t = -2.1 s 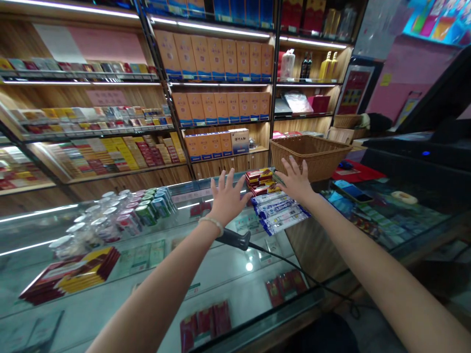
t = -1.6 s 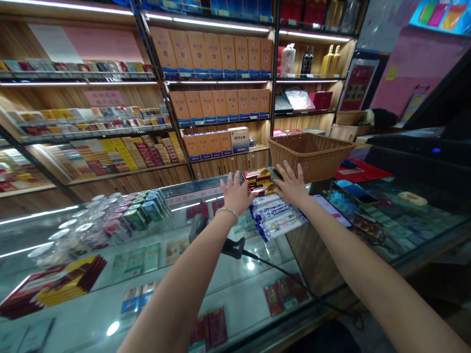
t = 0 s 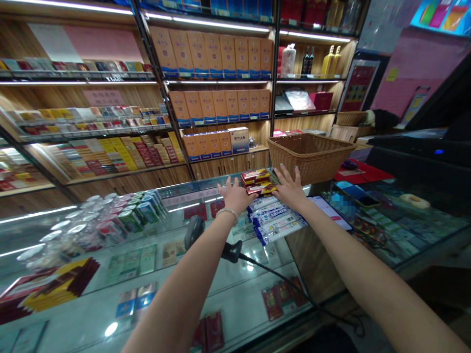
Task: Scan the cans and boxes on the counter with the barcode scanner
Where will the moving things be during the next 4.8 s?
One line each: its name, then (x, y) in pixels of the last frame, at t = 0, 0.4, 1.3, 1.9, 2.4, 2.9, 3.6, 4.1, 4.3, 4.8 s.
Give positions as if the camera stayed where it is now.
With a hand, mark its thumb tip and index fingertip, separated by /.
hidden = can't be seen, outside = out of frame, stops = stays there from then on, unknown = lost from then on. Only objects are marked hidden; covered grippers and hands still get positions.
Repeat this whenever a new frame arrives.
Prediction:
red and yellow snack box: (255, 176) (253, 179) (199, 188) (177, 213) (175, 223) (175, 224) (174, 223) (176, 225) (179, 228) (182, 234)
left hand: (258, 193)/(249, 194) (246, 187)/(238, 188) (177, 206)/(174, 197) (152, 235)/(145, 223) (149, 245)/(144, 231) (149, 246)/(144, 232) (148, 246)/(144, 231) (140, 244)/(143, 238) (143, 243)/(141, 238) (150, 245)/(151, 250)
right hand: (273, 191)/(275, 189) (267, 184)/(269, 184) (215, 197)/(220, 197) (192, 223)/(197, 220) (188, 233)/(196, 228) (185, 235)/(193, 231) (188, 236)/(182, 229) (185, 233)/(190, 228) (191, 227)/(197, 224) (195, 225)/(200, 224)

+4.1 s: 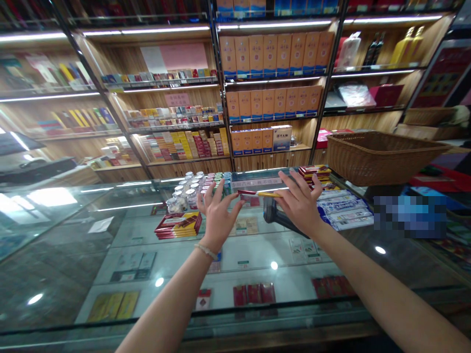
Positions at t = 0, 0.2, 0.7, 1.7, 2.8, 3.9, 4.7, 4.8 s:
red and yellow snack box: (258, 193) (259, 197) (259, 202) (248, 192) (240, 188) stops
dark gray barcode scanner: (279, 217) (279, 217) (279, 217) (278, 214) (278, 197) (260, 216) (273, 201) (275, 202)
left hand: (240, 201)/(239, 198) (240, 201)/(237, 198) (243, 203)/(242, 208) (232, 196)/(233, 201) (224, 195)/(226, 198) stops
right hand: (276, 197)/(275, 195) (278, 194)/(277, 195) (277, 194)/(276, 196) (269, 226)/(277, 200) (274, 210)/(275, 198) (263, 235)/(260, 228) (275, 213)/(278, 202) (278, 213)/(280, 203)

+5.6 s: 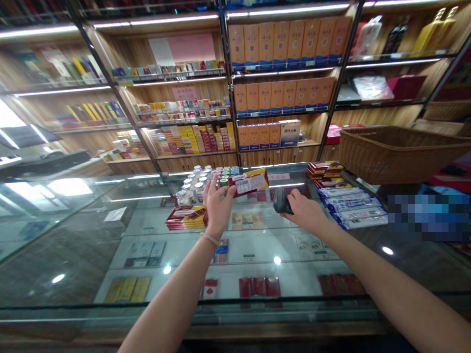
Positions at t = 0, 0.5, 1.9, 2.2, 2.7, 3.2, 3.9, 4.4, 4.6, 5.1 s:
red and yellow snack box: (249, 182) (248, 181) (256, 181) (258, 194) (267, 201) (264, 187) (261, 187) (231, 191) (211, 198) (187, 214)
dark gray barcode scanner: (285, 203) (286, 203) (293, 212) stops
left hand: (232, 187)/(234, 191) (232, 187)/(234, 190) (240, 188)/(237, 193) (242, 195)/(237, 191) (249, 204)/(244, 198) (240, 196)/(239, 175) (245, 201)/(240, 179) (213, 204)/(210, 178) (194, 213)/(190, 188) (170, 228)/(171, 205)
right hand: (282, 214)/(289, 204) (276, 213)/(288, 200) (281, 172)/(272, 173) (275, 189)/(266, 187) (280, 213)/(269, 195) (273, 197)/(277, 175) (271, 198)/(276, 176) (243, 205)/(250, 179) (223, 211)/(231, 187) (196, 223)/(206, 204)

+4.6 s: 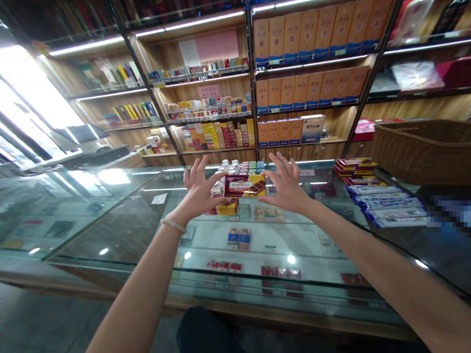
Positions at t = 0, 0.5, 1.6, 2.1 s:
red and yellow snack box: (245, 185) (222, 199) stops
left hand: (230, 198)/(226, 176) (208, 210)/(207, 191) (210, 208)/(207, 198) (208, 206)/(205, 204)
right hand: (256, 198)/(262, 176) (230, 207)/(238, 192) (228, 208)/(240, 194) (230, 210)/(238, 203)

